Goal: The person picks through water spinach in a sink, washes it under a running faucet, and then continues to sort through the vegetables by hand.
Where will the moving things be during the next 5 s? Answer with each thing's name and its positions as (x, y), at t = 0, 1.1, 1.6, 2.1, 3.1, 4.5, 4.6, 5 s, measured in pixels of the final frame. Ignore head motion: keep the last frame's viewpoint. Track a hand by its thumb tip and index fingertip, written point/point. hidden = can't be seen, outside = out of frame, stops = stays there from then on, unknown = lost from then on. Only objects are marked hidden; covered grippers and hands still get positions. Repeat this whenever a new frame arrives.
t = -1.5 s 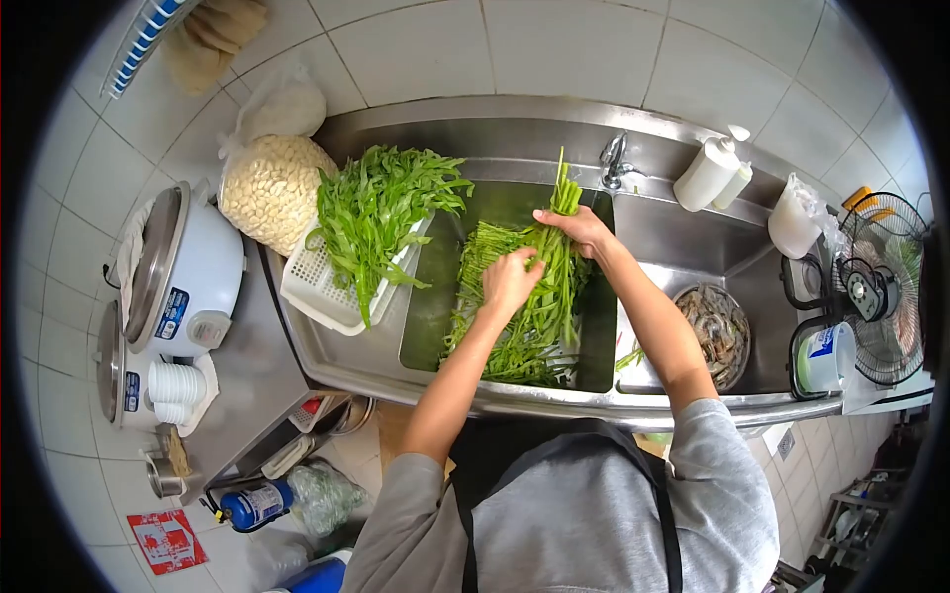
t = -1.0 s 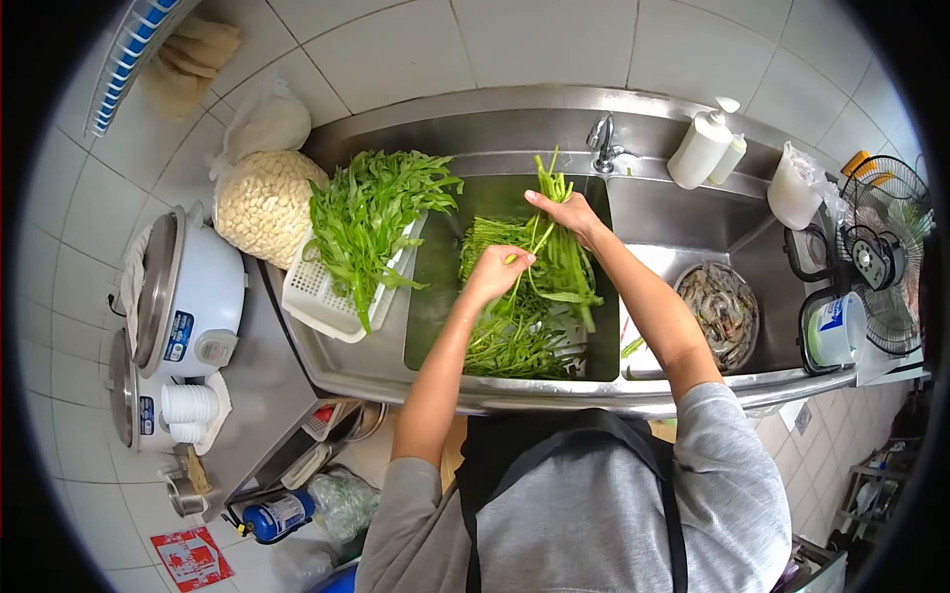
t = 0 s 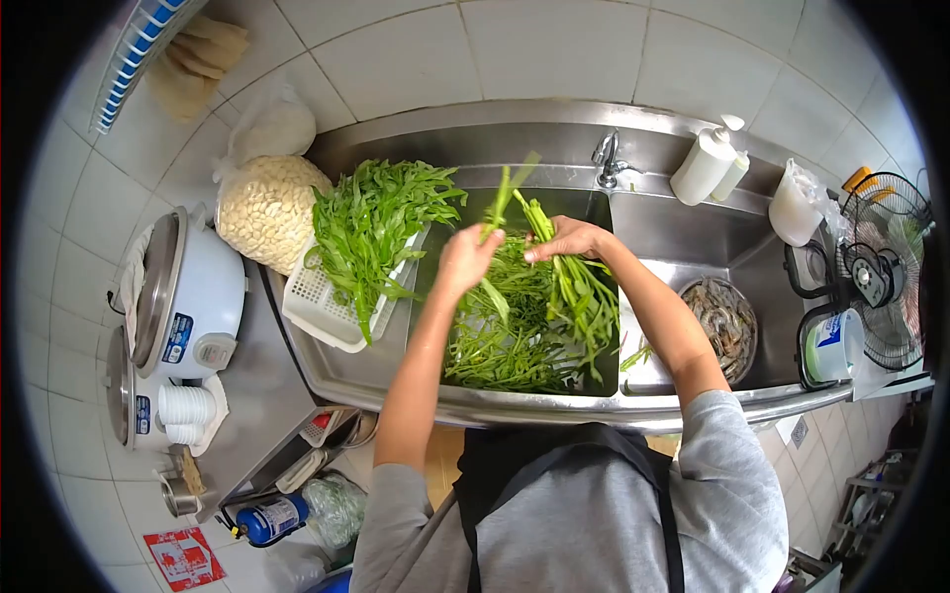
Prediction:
bunch of water spinach: (572, 274) (553, 250) (547, 248) (578, 247) (541, 267) (520, 261) (524, 253) (565, 234)
left hand: (500, 230)/(493, 237) (538, 277)/(539, 281) (522, 259)/(516, 257) (448, 276)/(441, 274) (496, 270)/(492, 267) (489, 262)/(490, 268) (486, 260)/(489, 267) (439, 257)/(448, 264)
right hand: (526, 253)/(531, 245) (522, 196)/(536, 208) (514, 198)/(534, 213) (550, 219)/(568, 222) (516, 243)/(515, 237) (490, 219)/(482, 229) (499, 204)/(499, 218) (543, 190)/(540, 200)

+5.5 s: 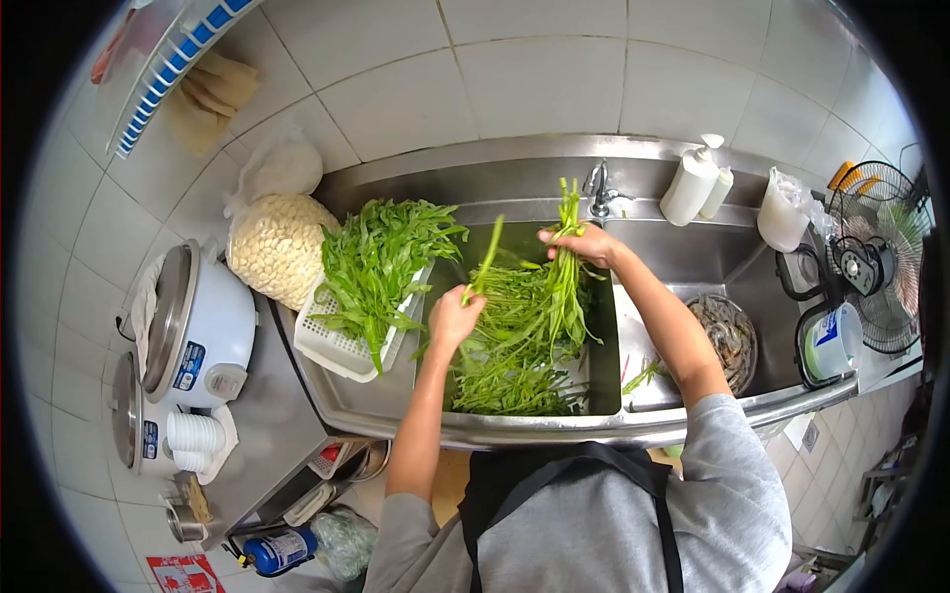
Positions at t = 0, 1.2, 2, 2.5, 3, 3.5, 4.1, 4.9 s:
bunch of water spinach: (567, 274) (568, 275) (556, 273) (551, 276) (533, 275) (532, 274) (529, 282) (561, 275)
left hand: (483, 293)/(472, 294) (510, 310)/(502, 309) (472, 275)/(476, 287) (520, 269)/(511, 268) (488, 271)/(491, 279) (494, 277)/(497, 291) (506, 269)/(497, 270) (509, 292)/(498, 297)
right hand: (542, 235)/(545, 239) (543, 215)/(559, 237) (523, 227)/(534, 241) (506, 227)/(520, 240) (512, 226)/(528, 248) (502, 230)/(521, 251) (492, 246)/(513, 258) (532, 257)/(546, 260)

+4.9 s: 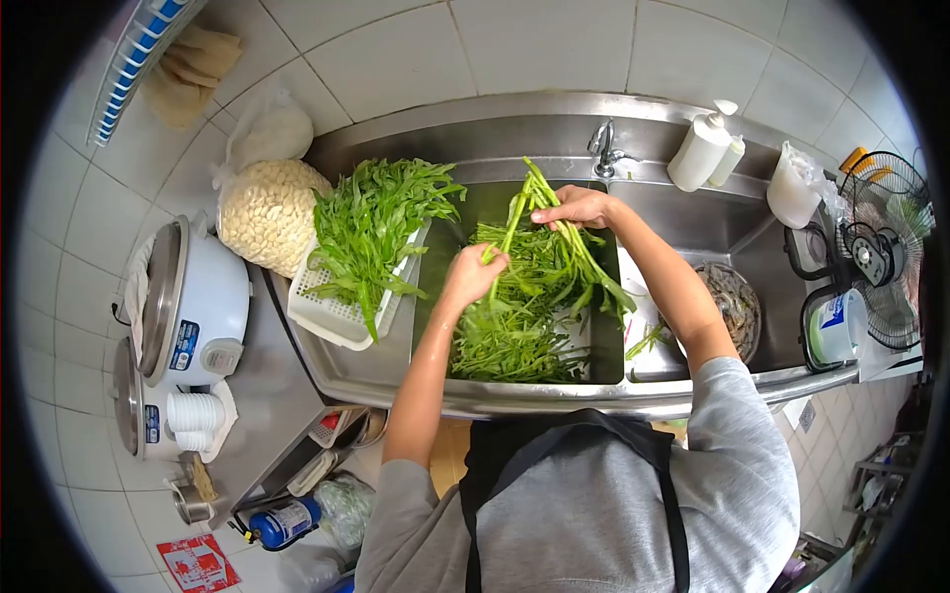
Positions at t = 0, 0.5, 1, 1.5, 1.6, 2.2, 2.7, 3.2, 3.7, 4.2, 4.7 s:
bunch of water spinach: (564, 237) (570, 238) (560, 239) (557, 242) (553, 241) (536, 249) (526, 255) (546, 238) (541, 242) (534, 245) (544, 240)
left hand: (509, 254)/(497, 259) (475, 289)/(464, 289) (510, 272)/(507, 276) (503, 263)/(504, 265) (509, 258)/(508, 259) (496, 250)/(512, 249) (495, 257)/(509, 265) (441, 252)/(453, 262) (503, 269)/(502, 271) (492, 268)/(494, 275) (435, 262)/(444, 278)
right hand: (534, 218)/(549, 221) (557, 193)/(547, 205) (540, 202)/(534, 205) (528, 201)/(536, 211) (523, 205)/(532, 215) (510, 213)/(516, 226) (502, 231)/(513, 242) (521, 185)/(522, 195) (516, 194)/(516, 208) (508, 202)/(516, 212) (517, 183)/(519, 198)

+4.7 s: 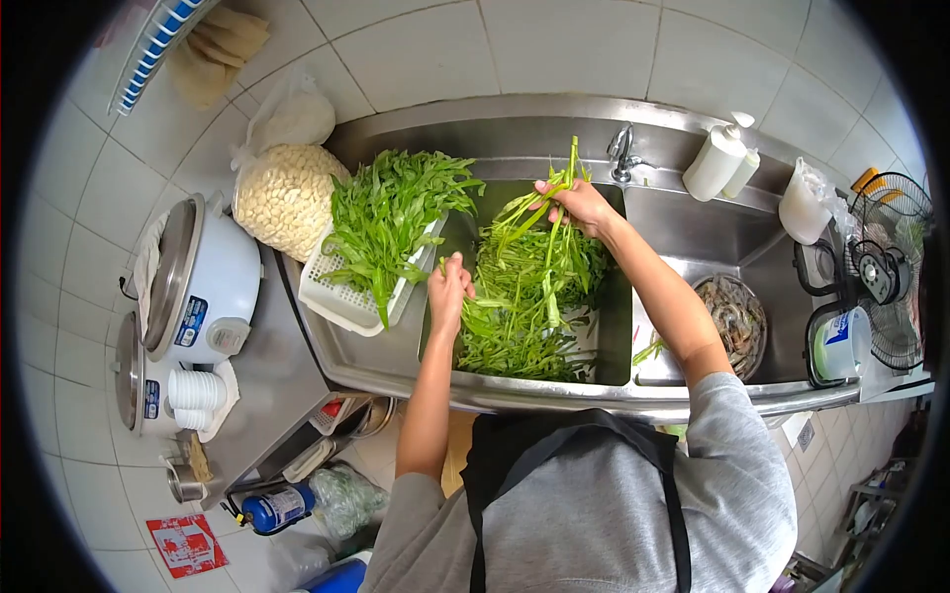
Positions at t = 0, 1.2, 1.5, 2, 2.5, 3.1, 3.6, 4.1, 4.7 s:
bunch of water spinach: (561, 237) (538, 254) (530, 299) hidden hidden hidden hidden hidden hidden
thick leafy bunch of water spinach: hidden hidden (580, 252) (580, 252) (580, 252) (579, 254) (575, 219) (566, 185) (592, 214)
left hand: (452, 252)/(460, 268) (505, 276)/(499, 277) (481, 275)/(475, 281) (478, 262)/(478, 283) (474, 268)/(460, 277) (479, 269)/(471, 279) (504, 265)/(495, 267) (543, 175)/(533, 172) (536, 219)/(532, 227)
right hand: (538, 180)/(538, 195) (517, 216)/(528, 228) (514, 284)/(524, 283) (546, 245)/(548, 246) (516, 250)/(515, 232) (522, 236)/(528, 225) (547, 169)/(550, 162) (549, 116)/(551, 120) (560, 174)/(568, 173)

